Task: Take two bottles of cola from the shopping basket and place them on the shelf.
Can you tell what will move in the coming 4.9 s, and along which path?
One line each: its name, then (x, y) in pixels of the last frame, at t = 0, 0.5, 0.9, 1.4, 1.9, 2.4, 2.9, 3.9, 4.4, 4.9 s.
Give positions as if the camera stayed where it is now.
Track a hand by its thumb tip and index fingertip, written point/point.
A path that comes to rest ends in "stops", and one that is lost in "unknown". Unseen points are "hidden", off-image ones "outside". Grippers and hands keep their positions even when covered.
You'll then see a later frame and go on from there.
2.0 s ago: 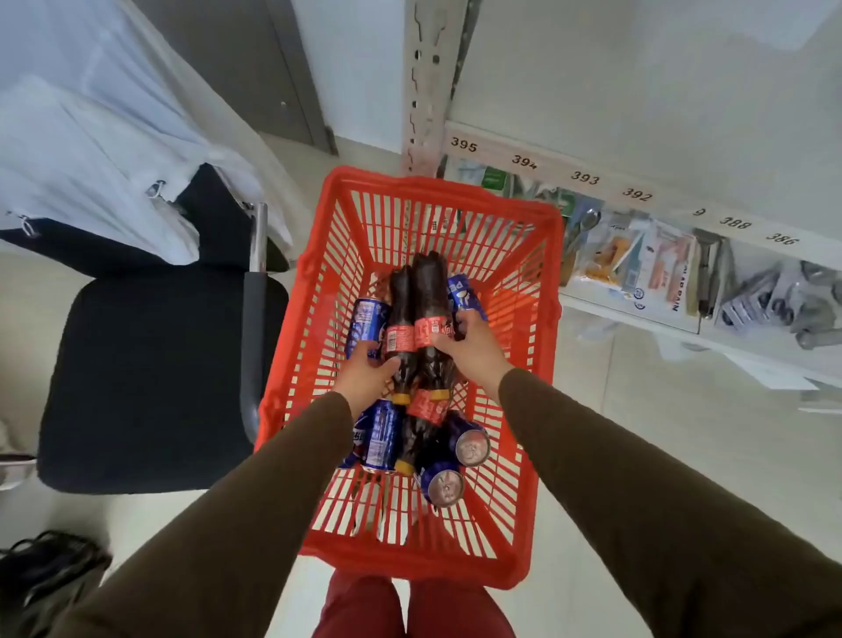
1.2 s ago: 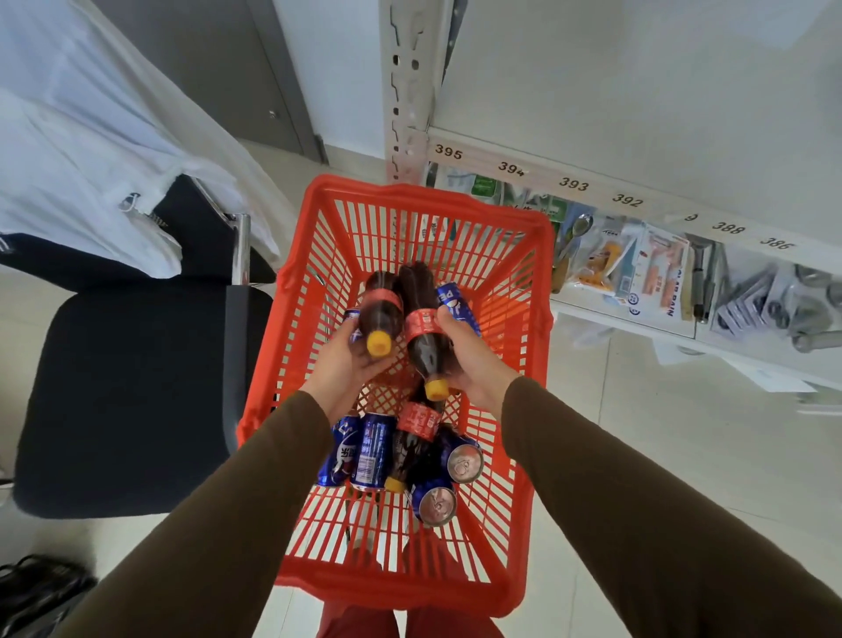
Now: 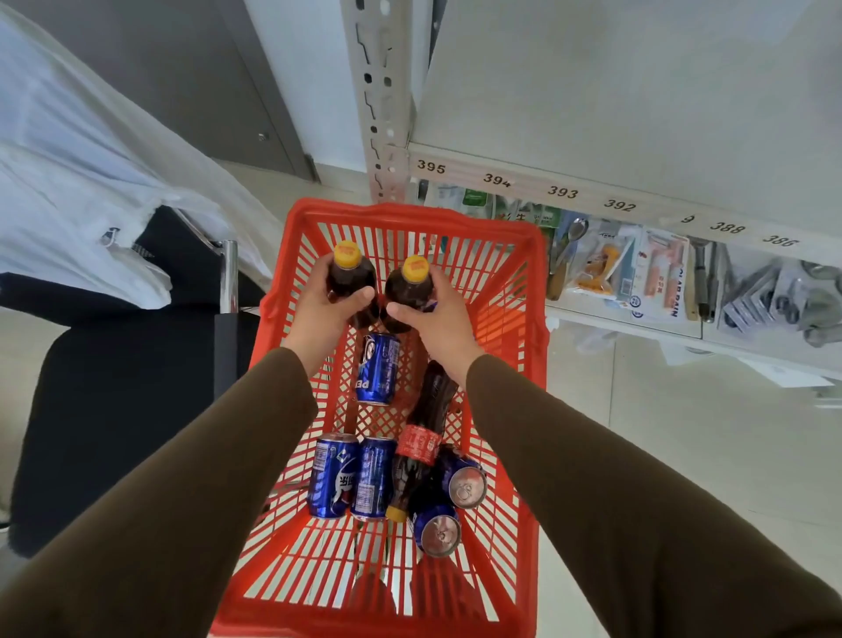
cola bottle with yellow cap: (351, 280) (369, 276) (697, 338) hidden hidden hidden hidden hidden hidden hidden
cola bottle with yellow cap: (408, 293) (474, 291) outside hidden hidden hidden hidden hidden hidden hidden
left hand: (372, 289)/(354, 254) (390, 277)/(380, 235) outside/(787, 275) unknown
right hand: (385, 306)/(411, 265) (473, 287)/(499, 257) outside unknown

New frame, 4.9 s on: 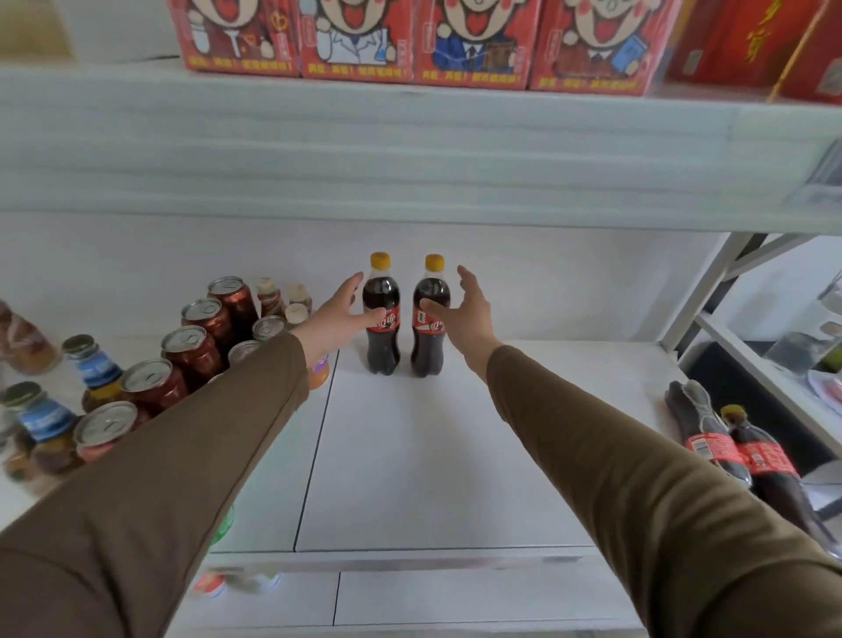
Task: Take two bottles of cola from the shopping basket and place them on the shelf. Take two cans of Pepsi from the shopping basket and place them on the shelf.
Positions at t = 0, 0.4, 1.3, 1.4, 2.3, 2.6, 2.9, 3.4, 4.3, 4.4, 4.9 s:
left hand: (385, 309)/(362, 273) (381, 393)/(350, 337) unknown
right hand: (426, 302)/(460, 269) (421, 381)/(443, 324) unknown

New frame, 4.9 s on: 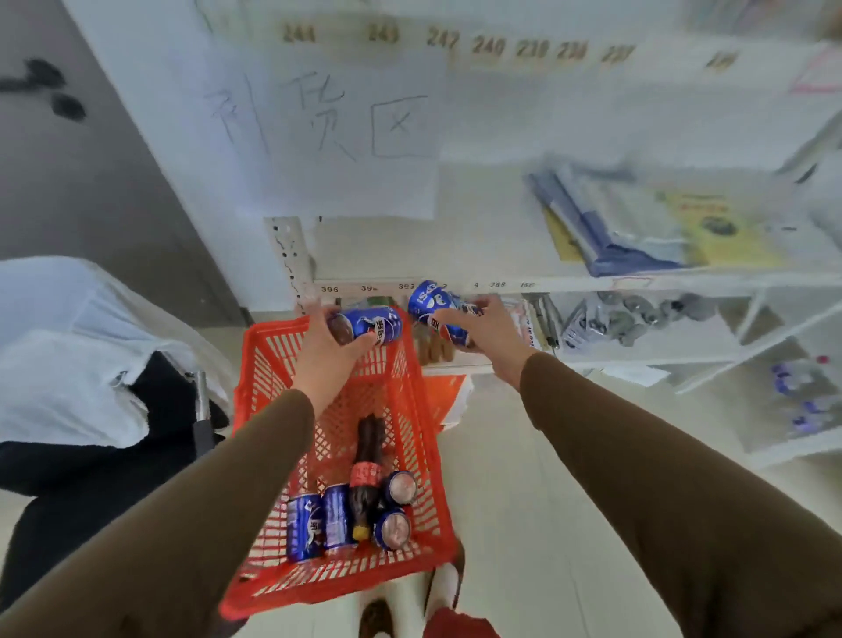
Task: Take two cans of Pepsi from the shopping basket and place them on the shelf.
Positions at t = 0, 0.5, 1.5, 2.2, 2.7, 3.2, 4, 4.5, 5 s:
blue Pepsi can: (367, 326) (815, 391) outside hidden hidden outside hidden hidden hidden
blue Pepsi can: (443, 312) outside outside hidden hidden hidden hidden hidden hidden
left hand: (376, 335)/(344, 311) outside outside unknown
right hand: (434, 312)/(466, 303) outside unknown

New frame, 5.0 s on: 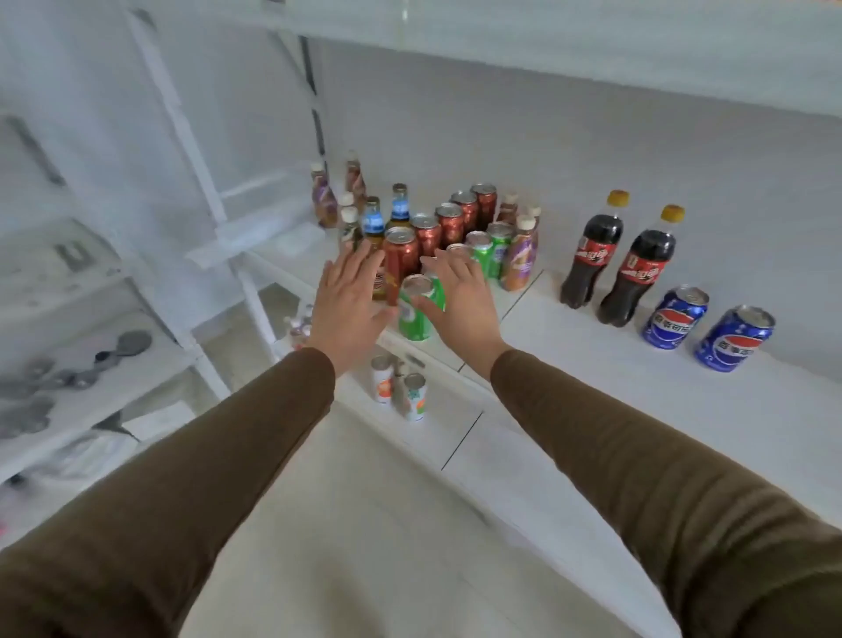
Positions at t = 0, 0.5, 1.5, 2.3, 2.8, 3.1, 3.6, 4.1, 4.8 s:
left hand: (393, 306)/(378, 249) outside unknown
right hand: (416, 297)/(427, 259) outside unknown

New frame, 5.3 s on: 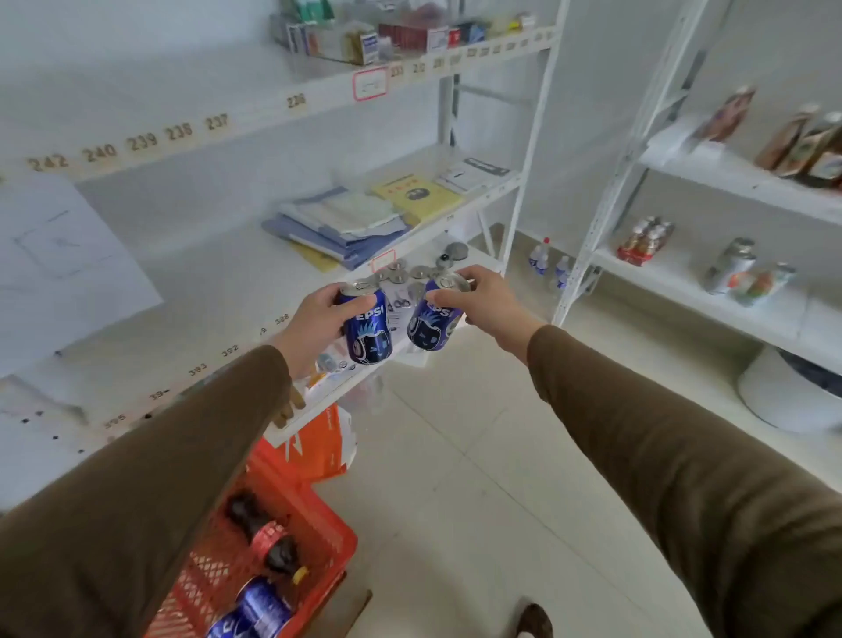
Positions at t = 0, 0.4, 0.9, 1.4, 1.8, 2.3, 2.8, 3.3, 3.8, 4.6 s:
blue Pepsi can: (364, 322) (671, 287) outside outside outside outside outside outside outside outside
blue Pepsi can: (437, 313) (741, 306) outside outside outside outside outside outside outside outside
left hand: (374, 299)/(368, 296) (688, 266)/(671, 262) outside outside outside outside outside outside outside outside
right hand: (428, 295)/(448, 281) (744, 275)/(753, 282) outside outside outside outside outside outside outside outside

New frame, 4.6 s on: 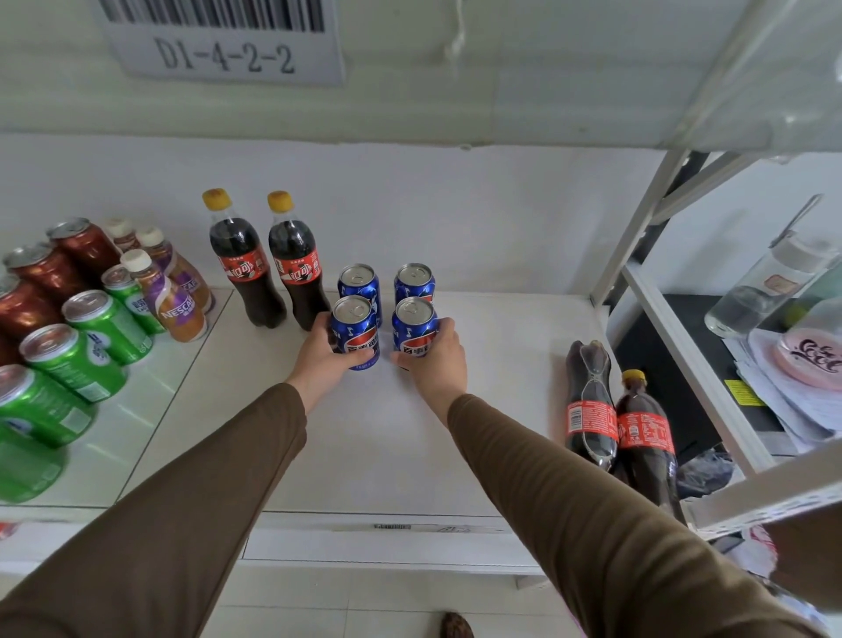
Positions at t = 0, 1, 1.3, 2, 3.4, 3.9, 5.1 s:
left hand: (375, 353)/(347, 313) (337, 397)/(298, 341) (246, 482)/(189, 422) unknown
right hand: (391, 352)/(427, 325) (374, 378)/(434, 320) (271, 460)/(299, 376) unknown

